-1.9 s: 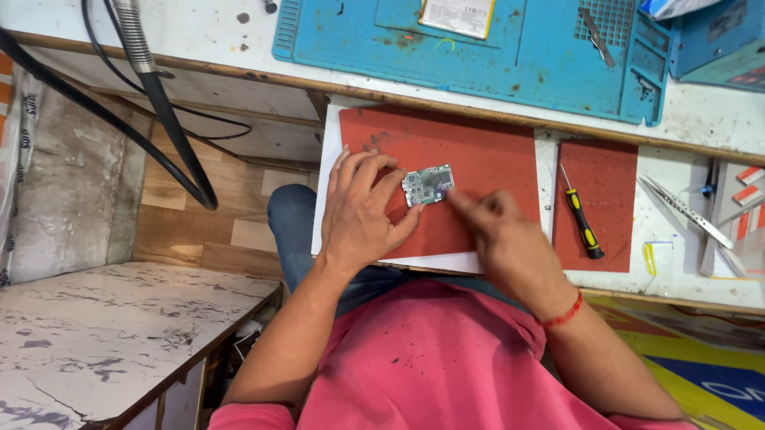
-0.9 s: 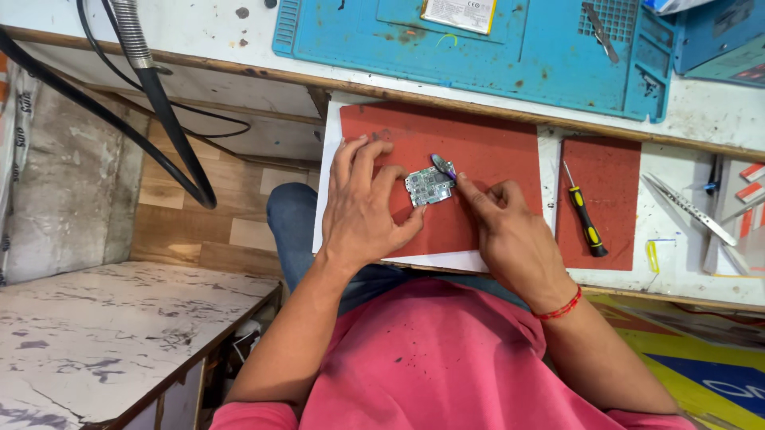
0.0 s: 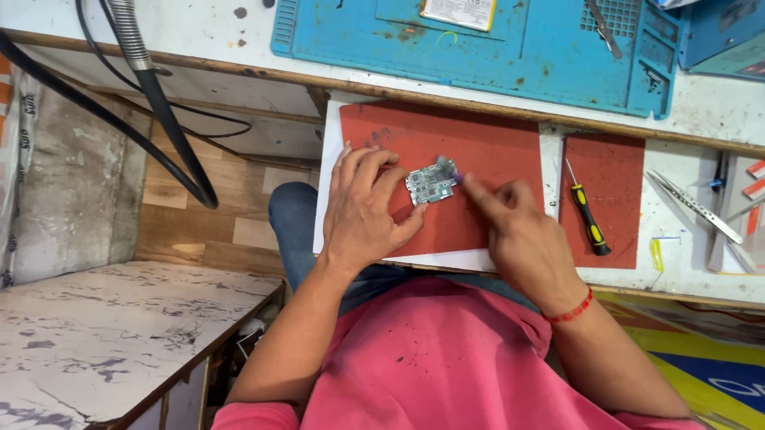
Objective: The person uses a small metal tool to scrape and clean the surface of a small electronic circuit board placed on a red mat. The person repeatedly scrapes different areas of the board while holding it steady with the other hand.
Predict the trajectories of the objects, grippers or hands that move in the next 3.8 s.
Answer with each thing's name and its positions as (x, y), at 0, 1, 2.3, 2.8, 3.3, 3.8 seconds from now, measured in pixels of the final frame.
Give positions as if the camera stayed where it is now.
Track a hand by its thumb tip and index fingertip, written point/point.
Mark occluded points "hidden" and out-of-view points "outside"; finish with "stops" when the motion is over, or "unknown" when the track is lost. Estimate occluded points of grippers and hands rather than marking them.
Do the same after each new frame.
right hand: (497, 221)/(468, 180) (491, 223)/(462, 182) (477, 221)/(452, 187) (487, 217)/(463, 178) (490, 218)/(464, 181) (495, 228)/(460, 188)

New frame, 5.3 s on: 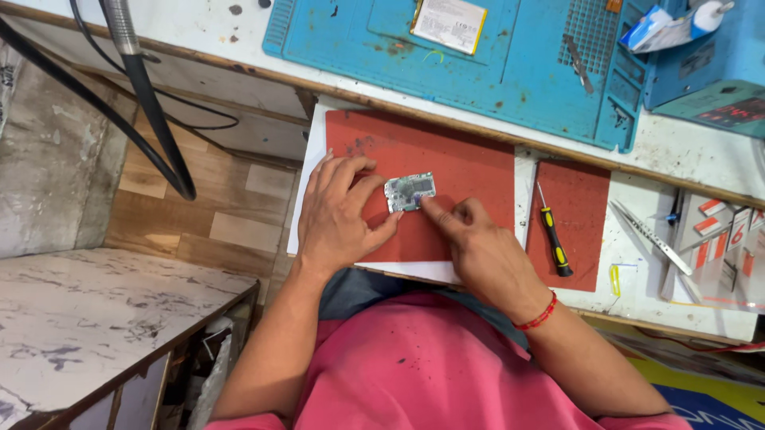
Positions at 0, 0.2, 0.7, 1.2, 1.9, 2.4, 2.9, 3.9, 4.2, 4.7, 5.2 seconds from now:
small purple-handled cleaning brush: (414, 197) (410, 202) (413, 196) (408, 200) (412, 201) (405, 198) (412, 198) (419, 178) (427, 187) (408, 196) (402, 195)
right hand: (458, 241)/(427, 198) (457, 246)/(423, 208) (458, 240)/(426, 195) (457, 241)/(421, 199) (454, 243)/(424, 200) (440, 244)/(421, 201) (451, 251)/(426, 204) (464, 224)/(435, 189) (469, 226)/(440, 187) (464, 241)/(422, 199) (444, 228)/(415, 193)

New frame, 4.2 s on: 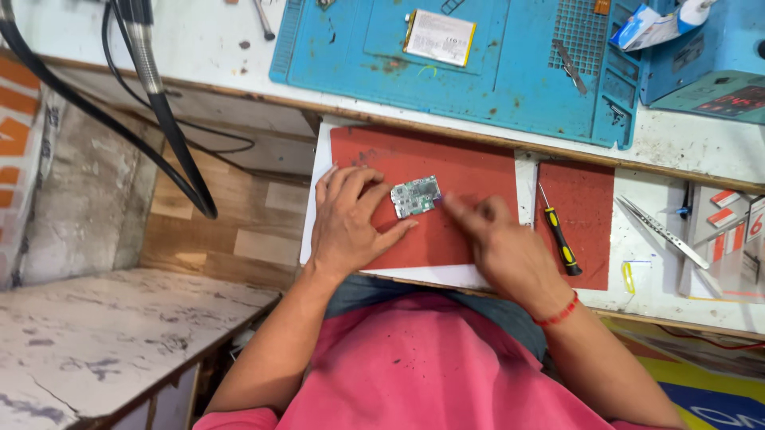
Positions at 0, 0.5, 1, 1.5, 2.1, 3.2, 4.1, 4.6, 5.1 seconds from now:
small purple-handled cleaning brush: (434, 196) (417, 205) (410, 204) (418, 205) (434, 173) (435, 182) (423, 198) (430, 184) (439, 180)
right hand: (476, 232)/(447, 195) (472, 247)/(431, 207) (452, 235)/(422, 201) (465, 240)/(429, 205) (469, 225)/(446, 184) (480, 228)/(449, 191) (468, 241)/(433, 201) (468, 232)/(441, 194) (480, 228)/(451, 189)

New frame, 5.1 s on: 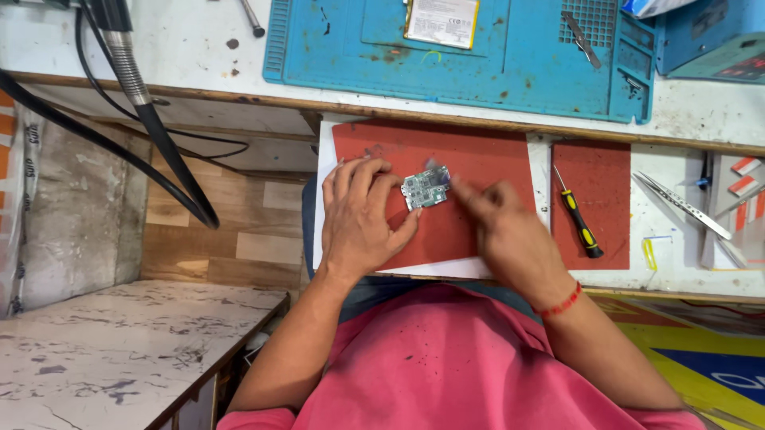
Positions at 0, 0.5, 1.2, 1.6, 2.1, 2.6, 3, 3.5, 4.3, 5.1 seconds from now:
small purple-handled cleaning brush: (441, 174) (438, 170) (442, 172) (431, 201) (435, 194) (422, 200) (422, 188) (413, 200) (421, 196) (438, 166)
right hand: (487, 220)/(455, 182) (473, 214)/(451, 178) (484, 222)/(459, 184) (480, 243)/(443, 196) (475, 235)/(446, 191) (472, 239)/(437, 200) (471, 233)/(435, 190) (456, 230)/(426, 197) (471, 232)/(435, 193) (475, 212)/(452, 174)

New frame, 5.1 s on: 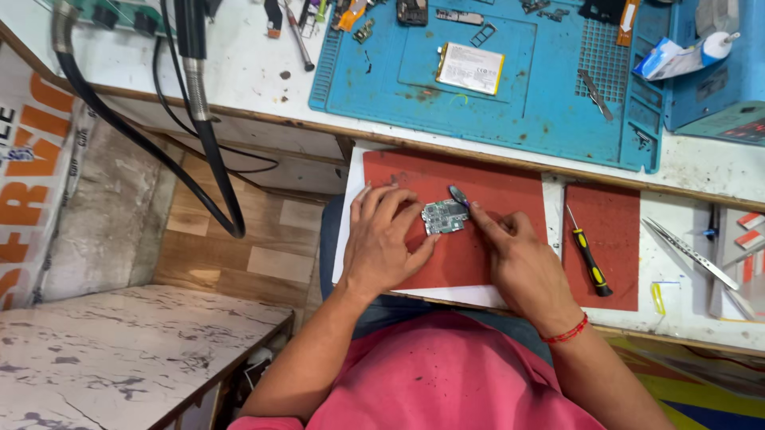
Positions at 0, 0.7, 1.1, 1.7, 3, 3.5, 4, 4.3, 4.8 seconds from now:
small purple-handled cleaning brush: (461, 198) (459, 198) (442, 223) (451, 205) (438, 231) (439, 226) (457, 204) (456, 198) (452, 204)
right hand: (495, 245)/(474, 206) (490, 247)/(474, 211) (487, 262)/(456, 226) (484, 256)/(463, 215) (490, 272)/(453, 232) (485, 267)/(452, 226) (497, 255)/(470, 214) (490, 247)/(470, 209) (499, 253)/(470, 213)

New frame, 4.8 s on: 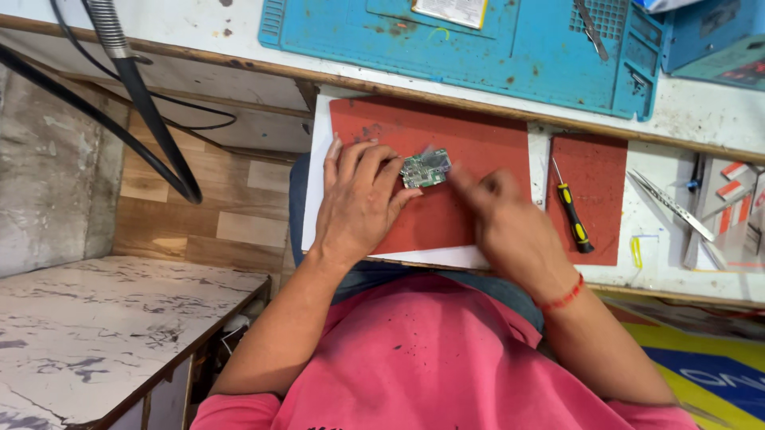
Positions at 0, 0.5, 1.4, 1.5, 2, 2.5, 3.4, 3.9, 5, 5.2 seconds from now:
small purple-handled cleaning brush: (439, 162) (428, 182) (453, 157) (426, 188) (422, 188) (422, 190) (449, 151) (447, 149) (423, 191) (428, 181)
right hand: (489, 213)/(458, 171) (478, 221)/(443, 182) (488, 210)/(467, 168) (478, 226)/(442, 189) (471, 224)/(435, 186) (475, 225)/(435, 187) (486, 208)/(464, 164) (478, 203)/(460, 163) (469, 222)/(436, 187) (471, 217)/(442, 183)

